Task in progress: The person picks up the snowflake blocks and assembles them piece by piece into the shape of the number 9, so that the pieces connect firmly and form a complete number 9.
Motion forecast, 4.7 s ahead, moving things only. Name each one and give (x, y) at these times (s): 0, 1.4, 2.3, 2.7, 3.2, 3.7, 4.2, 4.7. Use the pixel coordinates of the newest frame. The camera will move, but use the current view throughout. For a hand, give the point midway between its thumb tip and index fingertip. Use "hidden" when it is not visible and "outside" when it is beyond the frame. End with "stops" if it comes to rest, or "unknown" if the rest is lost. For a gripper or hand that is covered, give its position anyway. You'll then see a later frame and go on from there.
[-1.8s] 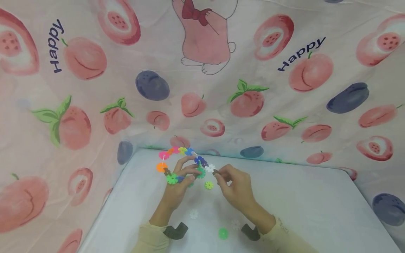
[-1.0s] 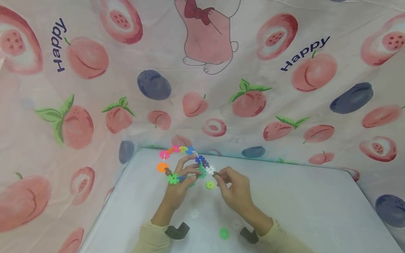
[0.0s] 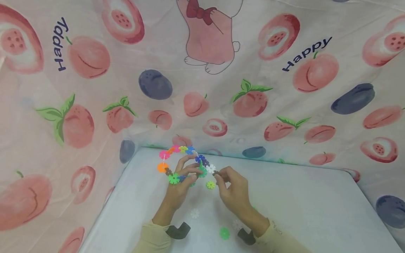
left hand: (200, 174) (201, 175) (201, 175) (202, 175) (202, 176) (197, 174) (190, 169) (182, 167)

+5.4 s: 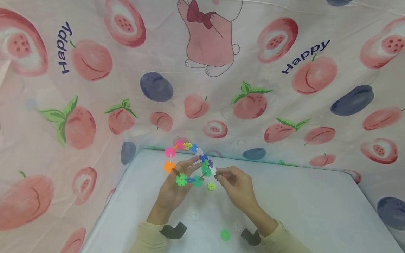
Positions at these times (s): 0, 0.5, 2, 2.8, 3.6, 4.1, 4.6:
multicolored snowflake block ring assembly: (188, 164) (185, 168) (180, 177) (180, 185) (182, 188) (181, 188) (176, 187)
left hand: (187, 166) (188, 165) (192, 167) (200, 170) (200, 170) (201, 170) (196, 169)
right hand: (218, 174) (217, 176) (215, 180) (215, 180) (216, 178) (217, 179) (222, 186)

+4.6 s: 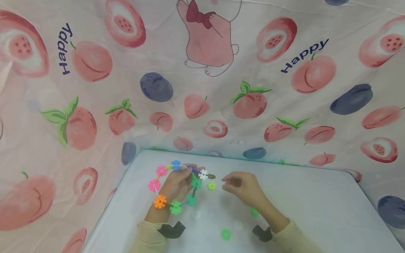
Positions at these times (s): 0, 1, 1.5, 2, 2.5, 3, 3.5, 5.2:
white snowflake block: (239, 226) (236, 215) (225, 188) (217, 184) (216, 181) (216, 177) (217, 180) (212, 176)
left hand: (196, 168) (194, 173) (198, 176) (203, 179) (201, 176) (204, 175) (206, 177) (198, 173)
right hand: (223, 185) (234, 212) (227, 187) (219, 183) (219, 181) (219, 178) (220, 179) (224, 182)

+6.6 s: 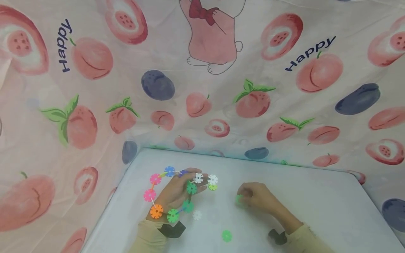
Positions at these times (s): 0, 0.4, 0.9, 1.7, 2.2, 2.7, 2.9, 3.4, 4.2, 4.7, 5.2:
multicolored snowflake block ring assembly: (171, 193) (171, 193) (170, 193) (173, 195) (167, 193) (158, 190) (158, 191) (159, 191) (162, 191) (162, 193) (165, 195)
brown snowflake block: (205, 179) (203, 178) (202, 178) (204, 177) (199, 174) (191, 171) (191, 172) (193, 173) (195, 174) stops
white snowflake block: (213, 179) (210, 180) (208, 179) (211, 177) (205, 174) (198, 171) (198, 172) (199, 173) (202, 174) stops
green snowflake block: (239, 199) (226, 188) (215, 185) (216, 181) (211, 179) (204, 176) (204, 177) (205, 179) (207, 179) stops
yellow-green snowflake block: (213, 187) (213, 187) (213, 187) (213, 187) (213, 187) (213, 187) (213, 186) (219, 193) (220, 182) (215, 184) (214, 181)
left hand: (200, 173) (202, 173) (200, 172) (201, 172) (196, 169) (188, 167) (188, 167) (189, 168) (191, 169) (191, 170) (194, 172)
right hand: (239, 197) (228, 189) (219, 186) (218, 184) (214, 184) (214, 185) (213, 187) (220, 193) (220, 184) (217, 183) (217, 180)

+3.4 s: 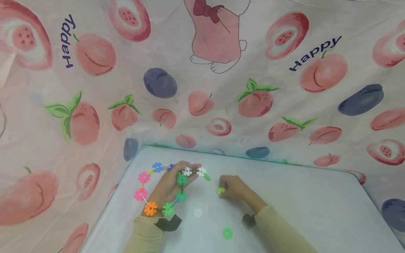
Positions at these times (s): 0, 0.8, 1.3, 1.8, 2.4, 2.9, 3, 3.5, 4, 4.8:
multicolored snowflake block ring assembly: (161, 188) (164, 189) (164, 191) (167, 192) (169, 195) (170, 196) (170, 196) (169, 193) stops
yellow-green snowflake block: (220, 191) (222, 181) (217, 182) (216, 180) (216, 179) (217, 178) (217, 178) (216, 178) (215, 179) (217, 181)
left hand: (191, 166) (193, 168) (193, 168) (196, 170) (197, 172) (197, 172) (198, 173) (195, 170) stops
right hand: (221, 191) (221, 182) (219, 181) (219, 179) (218, 177) (220, 175) (220, 175) (219, 176) (221, 176) (221, 190)

